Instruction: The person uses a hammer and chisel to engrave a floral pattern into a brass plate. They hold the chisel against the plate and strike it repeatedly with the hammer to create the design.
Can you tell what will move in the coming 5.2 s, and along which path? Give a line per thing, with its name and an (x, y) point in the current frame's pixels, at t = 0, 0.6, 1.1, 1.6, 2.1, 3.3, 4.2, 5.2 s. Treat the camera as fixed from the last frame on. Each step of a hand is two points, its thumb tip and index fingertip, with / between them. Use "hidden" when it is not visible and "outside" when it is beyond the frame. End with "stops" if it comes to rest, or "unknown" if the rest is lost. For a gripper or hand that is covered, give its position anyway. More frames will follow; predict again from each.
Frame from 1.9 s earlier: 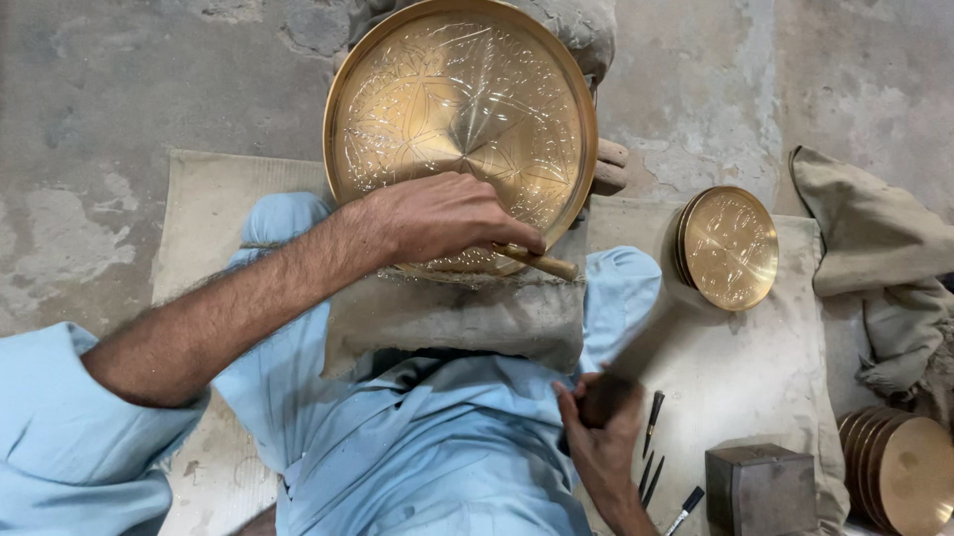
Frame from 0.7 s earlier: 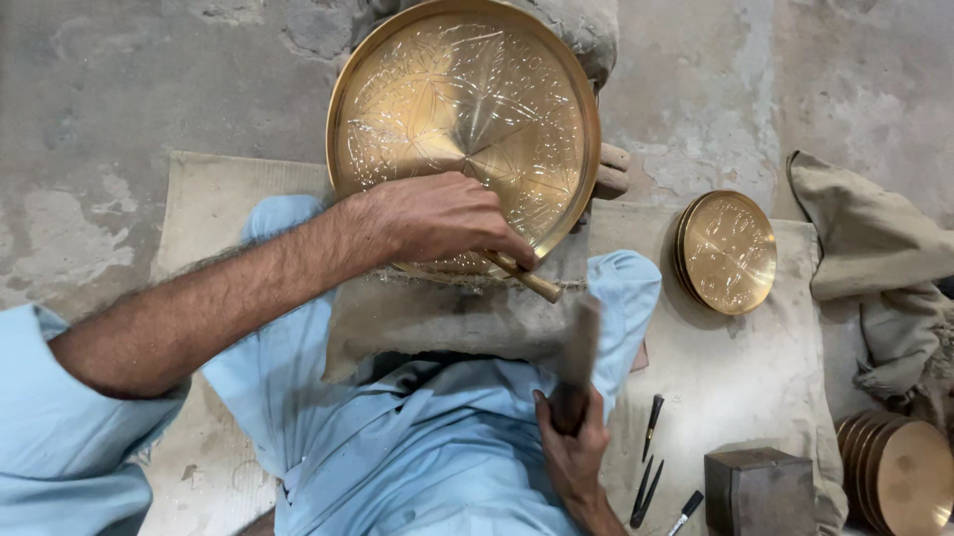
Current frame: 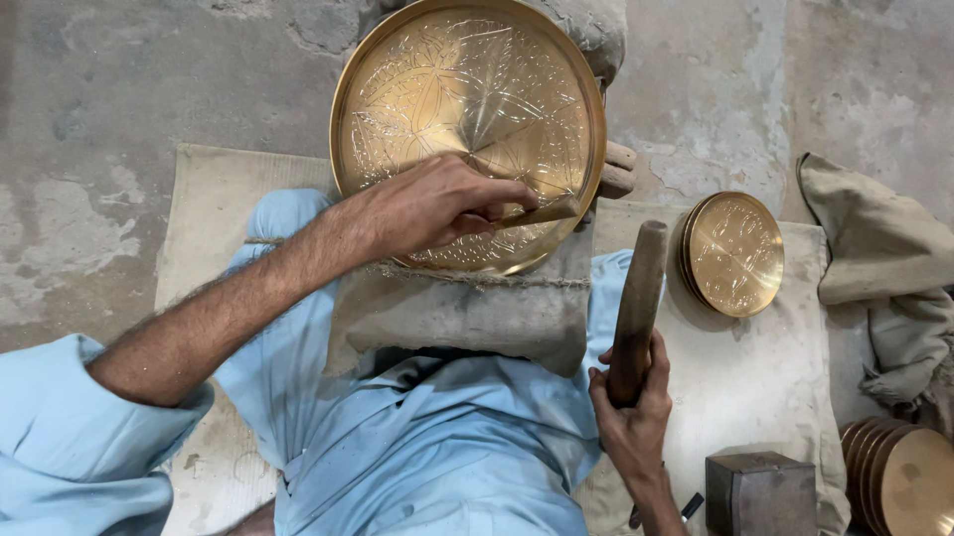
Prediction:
small chisel: (534, 217) (533, 219) (533, 222) (525, 215) (522, 207) (535, 216) (539, 244) (533, 230)
wooden hammer stick: (635, 320) (702, 292) (688, 299) (683, 285) (668, 276) (647, 303) (607, 368) (597, 324)
left hand: (492, 231)/(532, 201) (494, 223)/(536, 202) (492, 215)/(528, 207) (488, 224)/(529, 195) (480, 222)/(516, 194) (499, 230)/(543, 203) (511, 232)/(544, 229) (497, 225)/(539, 212)
right hand: (597, 372)/(649, 326) (635, 330)/(706, 285) (628, 336)/(685, 294) (623, 332)/(693, 274) (625, 327)/(675, 262) (602, 346)/(641, 310) (556, 385)/(592, 372) (564, 374)/(597, 344)

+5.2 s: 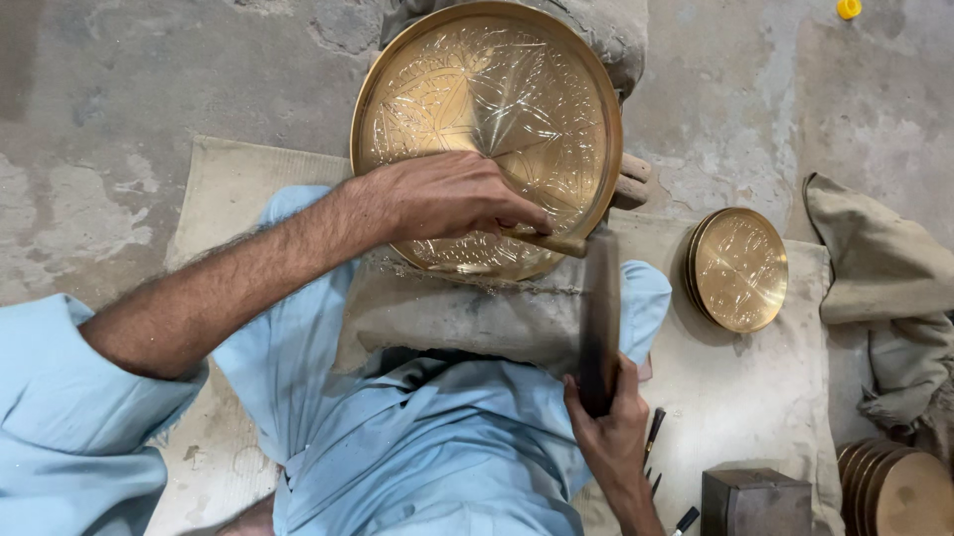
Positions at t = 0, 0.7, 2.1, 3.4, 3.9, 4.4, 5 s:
small chisel: (541, 240) (527, 195) (463, 153) (514, 188) (522, 233) (212, 233) (251, 151)
wooden hammer stick: (599, 335) (649, 264) (668, 145) (679, 216) (654, 313) (662, 379) (608, 407)
thin twisted rope: (473, 283) (473, 283) (473, 283) (473, 283) (473, 283) (473, 283) (436, 223)
left hand: (506, 233)/(548, 222) (497, 217)/(529, 175) (471, 193)/(457, 148) (486, 217)/(515, 170) (488, 227)/(533, 210) (234, 239)/(235, 235) (256, 154)/(255, 146)
right hand: (565, 383)/(599, 355) (627, 330)/(658, 273) (696, 168)/(639, 102) (681, 257)/(719, 193) (617, 318)/(655, 289) (635, 389)/(679, 360) (589, 399)/(630, 374)

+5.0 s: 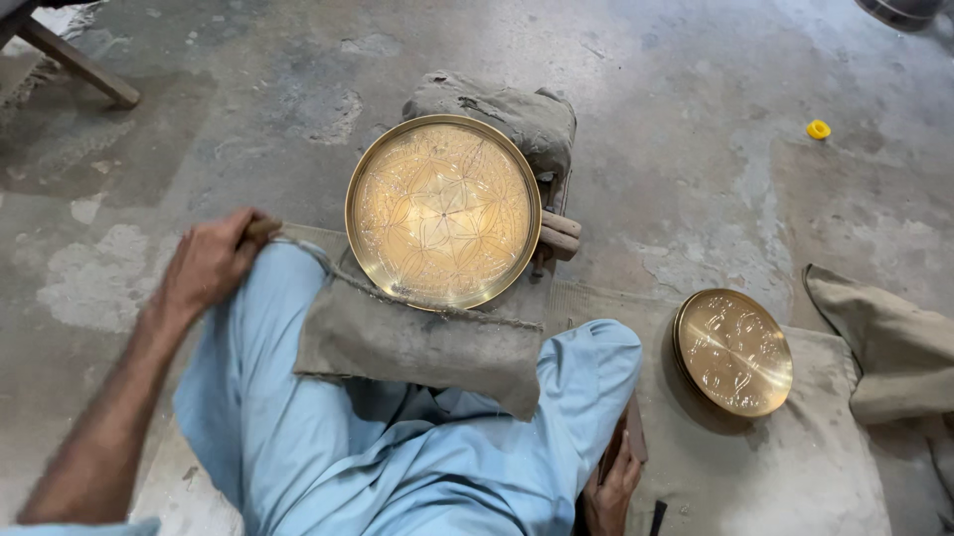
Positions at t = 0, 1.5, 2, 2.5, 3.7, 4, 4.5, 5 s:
small chisel: (265, 231) (330, 227) (364, 239) (377, 255) (388, 311) (333, 279) (317, 258) (404, 208)
wooden hammer stick: (611, 454) (662, 380) (670, 343) hidden hidden hidden (634, 458) (673, 426)
thin twisted rope: (414, 305) (472, 318) (505, 320) (525, 322) (534, 344) (522, 334) (509, 325) (509, 325)
left hand: (269, 233)/(269, 225) (338, 244)/(326, 232) (374, 245)/(374, 239) (404, 263)/(404, 252) (420, 326)/(408, 308) (349, 285)/(347, 260) (348, 276)/(303, 237) (432, 249)/(394, 186)
right hand: (592, 447)/(630, 419) (661, 354)/(671, 324) (642, 297)/(630, 289) (642, 315)/(641, 312) (671, 293)/(659, 298) (660, 326)/(650, 326) (624, 444)/(646, 436) (676, 430)/(663, 427)

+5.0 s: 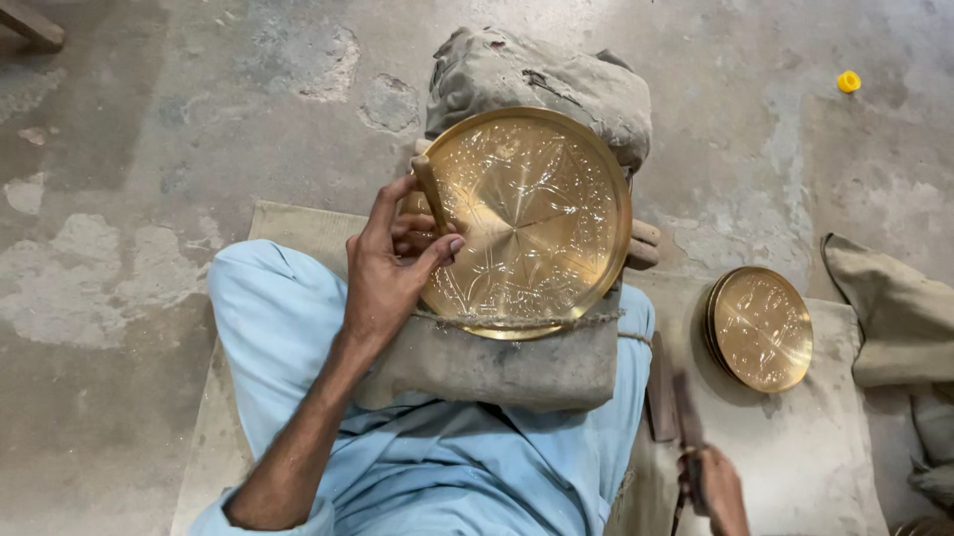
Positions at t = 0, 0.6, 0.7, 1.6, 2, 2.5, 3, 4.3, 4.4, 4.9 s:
small chisel: (434, 198) (450, 203) (450, 201) (451, 204) (452, 207) (454, 211) (455, 218) (427, 208) (423, 195) (433, 198)
wooden hammer stick: (690, 441) (737, 237) (698, 217) (630, 168) (599, 156) (614, 181) (619, 182) (640, 213) (627, 193) (627, 204)
left hand: (458, 239)/(425, 177) (471, 232)/(447, 184) (471, 230)/(446, 181) (466, 234)/(441, 189) (467, 236)/(445, 192) (464, 239)/(450, 199) (469, 246)/(450, 203) (440, 219)/(426, 193) (441, 217)/(422, 183) (454, 228)/(426, 181)
right hand: (693, 445)/(680, 442) (700, 309)/(754, 241) (678, 276)/(720, 201) (626, 178)/(579, 132) (626, 188)/(583, 114) (626, 199)/(585, 128) (622, 206)/(573, 147) (669, 239)/(610, 173) (664, 236)/(629, 154) (637, 234)/(612, 162)

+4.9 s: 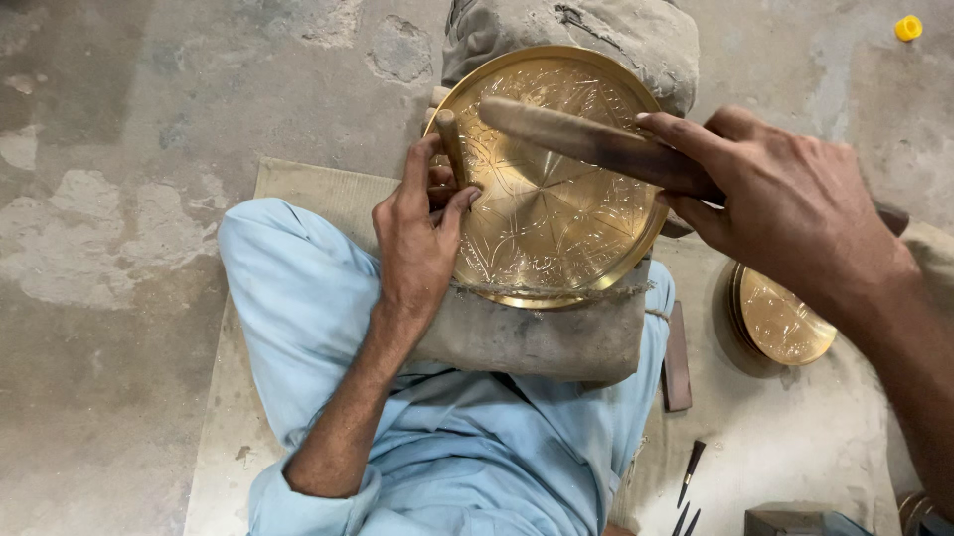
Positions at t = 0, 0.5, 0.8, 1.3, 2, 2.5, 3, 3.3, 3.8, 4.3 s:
small chisel: (455, 153) (446, 160) (445, 159) (450, 165) (477, 163) (534, 189) (553, 227) (543, 202) (542, 203) (521, 186)
wooden hammer stick: (678, 170) (652, 88) (623, 86) (665, 115) (672, 138) (697, 186) (755, 305) (685, 297) (691, 262) (703, 187)
left hand: (477, 189)/(447, 134) (474, 185)/(439, 153) (476, 187)/(441, 153) (479, 192)/(446, 156) (490, 195)/(471, 142) (504, 225)/(532, 171) (513, 236)/(562, 208) (508, 227)/(546, 181) (503, 225)/(544, 181) (501, 215)/(522, 166)
right hand: (683, 203)/(663, 118) (657, 111)/(604, 35) (645, 111)/(587, 38) (638, 150)/(610, 74) (677, 158)/(635, 76) (688, 245)/(713, 177) (671, 323)/(691, 303) (668, 338)/(706, 278) (684, 295)/(717, 238) (689, 251)/(717, 177)

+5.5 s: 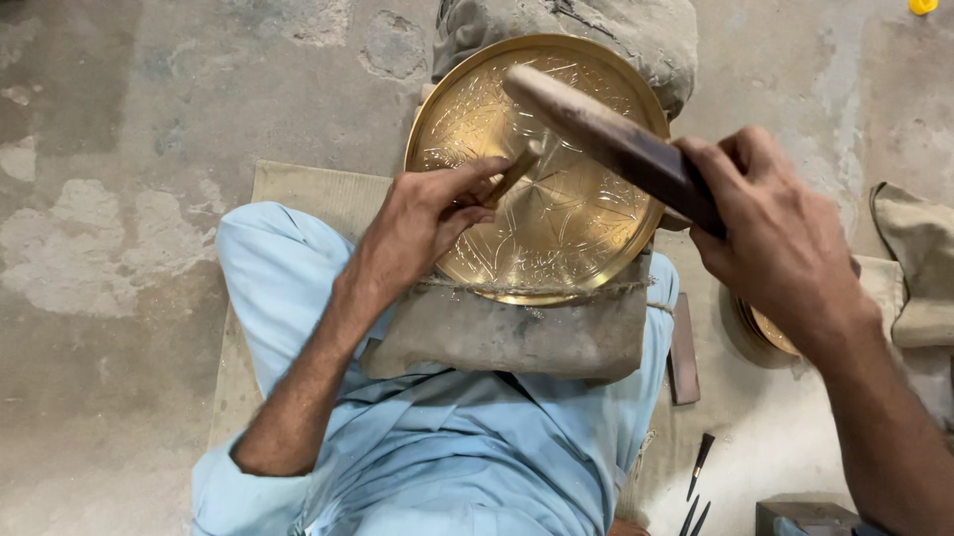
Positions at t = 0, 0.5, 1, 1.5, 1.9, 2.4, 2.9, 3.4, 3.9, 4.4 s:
small chisel: (511, 176) (510, 184) (493, 170) (450, 177) (448, 180) (462, 177) (467, 176) (484, 186) (513, 189) (524, 198)
wooden hammer stick: (674, 176) (681, 199) (682, 151) (665, 124) (635, 110) (646, 121) (651, 146) (671, 172) (676, 207) (665, 234)
left hand: (491, 215)/(508, 161) (490, 215)/(513, 160) (478, 207)/(489, 152) (468, 208)/(446, 165) (471, 210)/(438, 165) (477, 215)/(455, 165) (476, 212)/(462, 160) (482, 218)/(476, 163) (493, 225)/(505, 167) (497, 237)/(520, 177)
right hand: (697, 227)/(685, 139) (691, 241)/(697, 150) (693, 186)/(663, 104) (645, 147)/(591, 72) (643, 147)/(591, 45) (656, 171)/(620, 60) (685, 199)/(647, 106) (695, 200)/(674, 105) (695, 240)/(689, 163) (685, 281)/(684, 203)

